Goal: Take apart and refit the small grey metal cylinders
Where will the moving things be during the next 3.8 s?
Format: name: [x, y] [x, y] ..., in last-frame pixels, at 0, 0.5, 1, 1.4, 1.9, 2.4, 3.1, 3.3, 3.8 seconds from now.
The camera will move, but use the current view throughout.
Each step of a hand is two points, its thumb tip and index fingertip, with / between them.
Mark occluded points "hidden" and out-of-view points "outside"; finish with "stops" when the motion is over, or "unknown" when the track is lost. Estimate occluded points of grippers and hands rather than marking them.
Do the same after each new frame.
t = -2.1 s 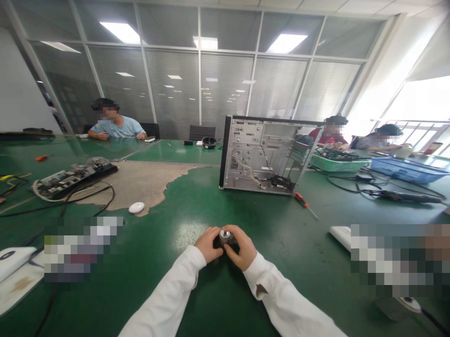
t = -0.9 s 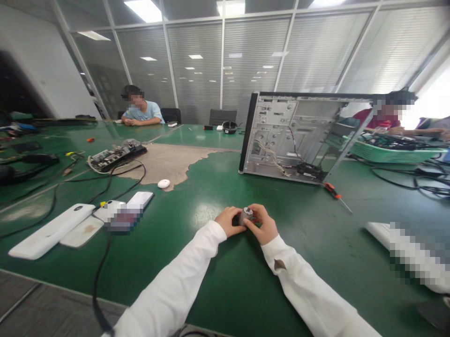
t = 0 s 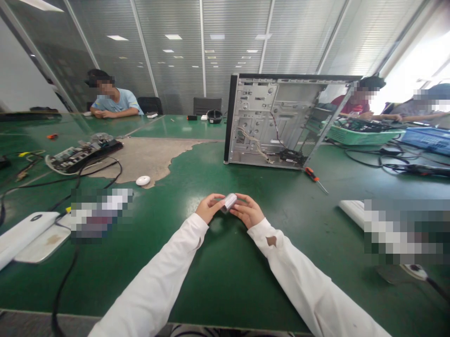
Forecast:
small grey metal cylinder: [229, 201] [231, 202] [229, 202] [226, 196] [221, 196] [228, 201] [232, 202] [232, 202] [227, 201]
left hand: [225, 202]/[226, 199] [228, 201]/[230, 196] [229, 209]/[232, 196] [224, 202]/[221, 190] [218, 194]/[213, 196] [227, 199]/[222, 203] [235, 212]/[232, 195] [234, 212]/[232, 196] [233, 208]/[229, 197]
right hand: [236, 207]/[238, 196] [237, 202]/[238, 198] [238, 199]/[238, 200] [240, 198]/[235, 196] [236, 206]/[232, 195] [233, 208]/[232, 192] [239, 199]/[234, 203] stops

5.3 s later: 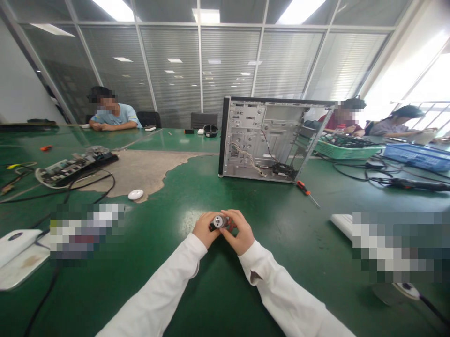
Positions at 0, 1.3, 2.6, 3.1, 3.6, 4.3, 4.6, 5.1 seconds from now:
right hand: [224, 231]/[222, 213] [229, 224]/[227, 213] [230, 225]/[227, 221] [250, 209]/[250, 206] [251, 209]/[253, 205] [243, 213]/[244, 208] [242, 215]/[241, 208] [241, 217]/[239, 209]

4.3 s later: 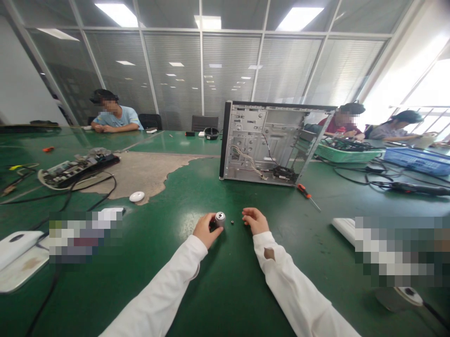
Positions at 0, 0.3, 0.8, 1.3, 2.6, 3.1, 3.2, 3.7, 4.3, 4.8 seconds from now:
small grey metal cylinder: [220, 220] [220, 220] [220, 220] [221, 220] [276, 271] outside outside [408, 298] [402, 298] [402, 298]
right hand: [244, 216]/[245, 211] [243, 218]/[242, 211] [243, 220]/[241, 212] [243, 220]/[240, 212] [269, 278]/[269, 254] outside [419, 330]/[445, 314] [390, 292]/[422, 284] [234, 225]/[224, 221] [360, 256]/[361, 248]

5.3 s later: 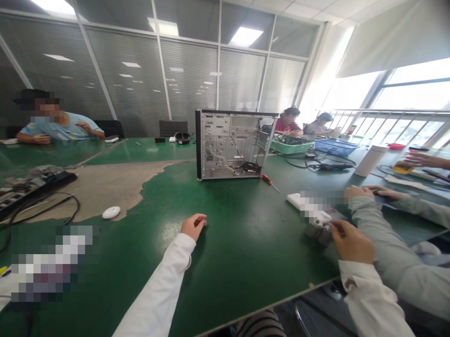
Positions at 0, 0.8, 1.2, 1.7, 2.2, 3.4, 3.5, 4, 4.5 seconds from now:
small grey metal cylinder: [314, 229] [314, 229] [321, 226] [296, 211] [205, 216] [207, 213] stops
left hand: [204, 222]/[207, 218] [204, 222]/[207, 217] [205, 221]/[207, 217] [205, 221]/[207, 217] [198, 223]/[201, 213] [209, 225]/[206, 213] [209, 224]/[206, 212] [204, 214]/[200, 213] [202, 211]/[202, 212]
right hand: [333, 226]/[334, 224] [332, 228]/[333, 228] [317, 226]/[320, 211] [292, 217]/[292, 208] [205, 221]/[204, 210] [210, 217]/[209, 207] [211, 213]/[212, 205] [212, 212]/[212, 207] [212, 211]/[213, 209]

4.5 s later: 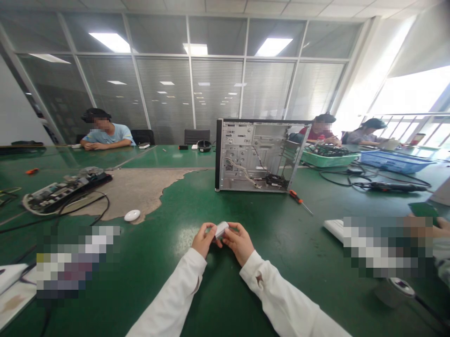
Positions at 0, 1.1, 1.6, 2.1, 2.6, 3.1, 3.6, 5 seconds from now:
left hand: [216, 227]/[217, 228] [218, 228]/[214, 239] [221, 236]/[217, 227] [221, 233]/[215, 231] [224, 238]/[222, 227] [225, 239]/[222, 228] [222, 235]/[218, 225] [225, 240]/[221, 235]

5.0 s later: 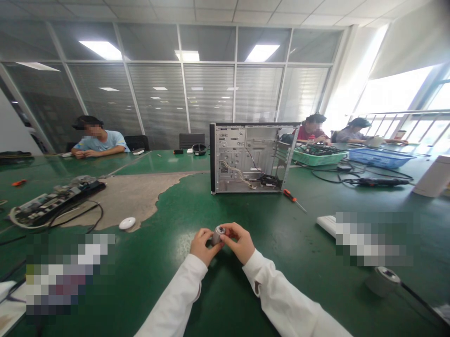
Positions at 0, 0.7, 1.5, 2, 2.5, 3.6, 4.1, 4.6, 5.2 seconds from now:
small grey metal cylinder: [218, 235] [216, 238] [216, 239] [215, 236] [214, 235] [214, 236] [214, 236] [223, 240] [342, 291]
right hand: [224, 238]/[221, 228] [228, 229]/[227, 228] [220, 234]/[217, 234] [230, 227]/[228, 227] [231, 234]/[228, 233] [237, 234]/[230, 229] [237, 234]/[230, 229] [223, 249]/[219, 232] [334, 296]/[340, 270]

